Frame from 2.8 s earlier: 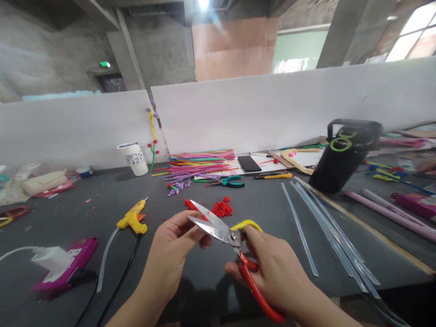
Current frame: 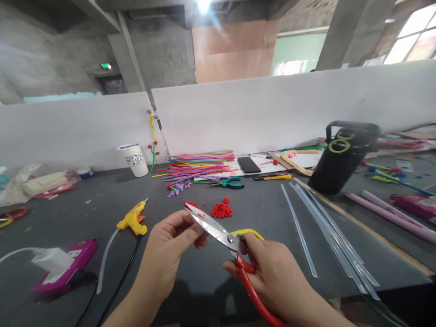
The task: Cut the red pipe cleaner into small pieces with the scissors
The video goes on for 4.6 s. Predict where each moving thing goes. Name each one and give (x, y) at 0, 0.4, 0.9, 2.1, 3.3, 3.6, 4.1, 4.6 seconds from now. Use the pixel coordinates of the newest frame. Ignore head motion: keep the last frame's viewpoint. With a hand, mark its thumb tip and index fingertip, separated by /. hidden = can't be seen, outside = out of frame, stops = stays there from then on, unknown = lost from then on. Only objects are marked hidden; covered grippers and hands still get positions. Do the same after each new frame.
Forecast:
red and yellow handled scissors: (234, 244) (253, 231) (247, 236) (236, 240) (233, 240) (244, 237) (244, 230) (251, 222)
short red pipe cleaner piece: (202, 218) (223, 239) (236, 260) (205, 220) (201, 219) (212, 226) (231, 249) (235, 244)
left hand: (203, 224)/(204, 224) (226, 243)/(226, 246) (239, 257)/(241, 266) (207, 227)/(208, 225) (203, 227)/(206, 226) (214, 230)/(215, 231) (236, 255)/(233, 258) (226, 244)/(225, 248)
right hand: (226, 264)/(244, 259) (235, 240)/(237, 245) (236, 251)/(239, 254) (230, 265)/(244, 247) (229, 254)/(242, 251) (234, 243)/(243, 252) (234, 245)/(237, 249) (240, 240)/(241, 241)

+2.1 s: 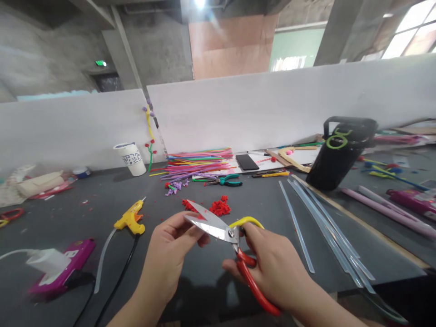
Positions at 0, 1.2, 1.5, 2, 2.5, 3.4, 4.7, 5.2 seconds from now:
red and yellow handled scissors: (234, 238) (230, 238) (241, 235) (241, 228) (248, 219) (243, 222) (243, 221) (251, 215)
short red pipe cleaner piece: (201, 218) (198, 217) (209, 224) (228, 247) (232, 242) (227, 241) (228, 237) (185, 204)
left hand: (204, 225)/(205, 223) (200, 225)/(202, 225) (211, 228)/(211, 229) (233, 253)/(230, 256) (223, 242)/(222, 246) (228, 244)/(229, 254) (229, 240)/(229, 247) (187, 206)/(184, 211)
right hand: (227, 262)/(242, 244) (226, 252)/(239, 248) (231, 241)/(240, 249) (231, 243)/(234, 247) (237, 238)/(238, 239) (230, 235)/(233, 239) (230, 229)/(236, 237) (238, 219)/(246, 228)

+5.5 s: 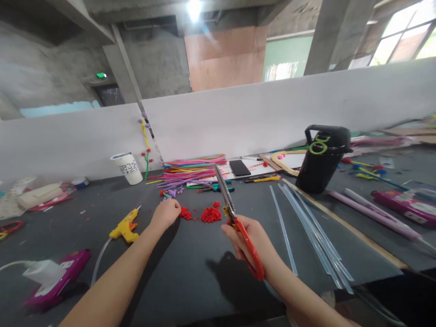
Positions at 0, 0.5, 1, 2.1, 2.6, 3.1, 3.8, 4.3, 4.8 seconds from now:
red and yellow handled scissors: (234, 220) (237, 216) (237, 216) (224, 236) (224, 237) (216, 246) stops
short red pipe cleaner piece: hidden hidden (200, 219) hidden (193, 230) (182, 223) (180, 222) (179, 221) (180, 217)
left hand: (182, 206)/(181, 202) (203, 213)/(203, 208) (204, 212)/(204, 210) (215, 255)/(215, 253) (195, 235)/(194, 235) (184, 230)/(183, 233) (182, 229)/(183, 231) (181, 229)/(182, 231) (181, 228)/(181, 227)
right hand: (223, 227)/(231, 236) (225, 221)/(231, 231) (224, 222)/(231, 230) (218, 248)/(219, 250) (218, 255)/(218, 244) (206, 268)/(222, 251) (208, 264)/(224, 253) (207, 265)/(223, 255) (210, 258)/(226, 257)

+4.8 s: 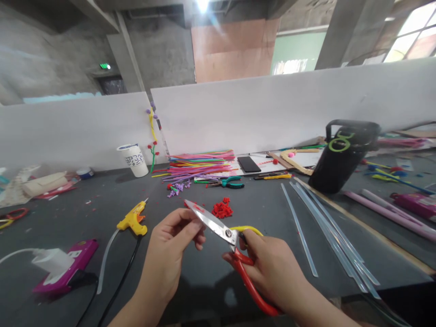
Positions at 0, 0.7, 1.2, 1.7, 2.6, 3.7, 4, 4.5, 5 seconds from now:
red and yellow handled scissors: (232, 239) (246, 234) (244, 234) (233, 240) (233, 242) (249, 233) (249, 233) (246, 233) (236, 241)
short red pipe cleaner piece: (200, 210) (237, 251) (217, 224) (202, 217) (200, 216) (237, 255) (238, 256) (220, 236) (204, 218)
left hand: (200, 221)/(201, 221) (239, 253)/(237, 253) (221, 232)/(220, 235) (204, 222)/(205, 224) (204, 222)/(206, 225) (239, 258)/(236, 260) (240, 252)/(236, 260) (235, 257)/(236, 259) (204, 225)/(206, 225)
right hand: (228, 254)/(244, 254) (239, 250)/(242, 250) (232, 249)/(238, 241) (226, 260)/(238, 246) (226, 259)/(240, 251) (237, 247)/(241, 250) (238, 249)/(241, 252) (237, 248)/(242, 251) (227, 272)/(236, 246)

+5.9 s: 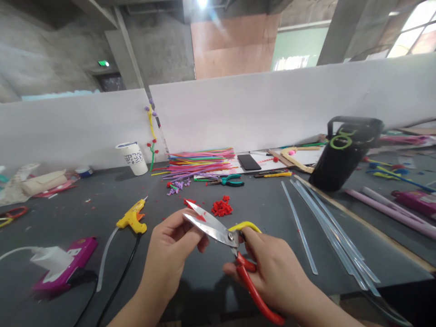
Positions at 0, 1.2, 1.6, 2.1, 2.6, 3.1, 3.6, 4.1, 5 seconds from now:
red and yellow handled scissors: (233, 241) (250, 233) (241, 237) (246, 233) (236, 238) (235, 238) (234, 240) stops
short red pipe cleaner piece: (200, 218) (219, 231) (222, 233) (226, 235) (206, 216) (203, 218) (202, 218) (200, 218) (198, 217)
left hand: (201, 229)/(204, 226) (222, 236)/(219, 238) (230, 254)/(234, 258) (225, 241)/(228, 247) (203, 225)/(205, 224) (202, 225)/(206, 224) (202, 225)/(205, 224) (199, 231)/(203, 229) (201, 226)/(203, 228)
right hand: (224, 266)/(238, 247) (236, 241)/(240, 244) (242, 252)/(243, 251) (234, 241)/(238, 242) (229, 256)/(243, 245) (233, 251)/(243, 244) (226, 257)/(241, 246) (223, 258)/(239, 248) (224, 254)/(239, 248)

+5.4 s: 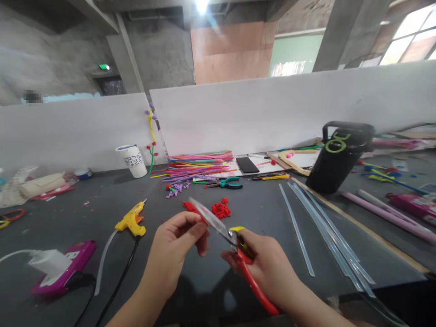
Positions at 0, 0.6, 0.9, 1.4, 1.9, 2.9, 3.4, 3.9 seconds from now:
red and yellow handled scissors: (235, 242) (245, 226) (243, 229) (245, 220) (250, 217) (244, 218) (249, 211) (247, 214)
short red pipe cleaner piece: (204, 221) (232, 254) (232, 258) (231, 243) (224, 235) hidden hidden hidden
short red pipe cleaner piece: (213, 223) (213, 223) (213, 223) (213, 223) (213, 223) (213, 223) (213, 223) (217, 235)
left hand: (205, 225)/(206, 229) (234, 260)/(232, 263) (235, 252)/(237, 256) (227, 240)/(228, 253) (224, 237)/(226, 244) (190, 204)/(188, 198) (206, 219)/(205, 215) (218, 229)/(217, 235)
right hand: (225, 251)/(237, 255) (232, 244)/(237, 250) (234, 245)/(237, 250) (234, 236)/(235, 240) (232, 227)/(240, 240) (238, 226)/(242, 232) (240, 219)/(246, 226) (236, 222)/(241, 229)

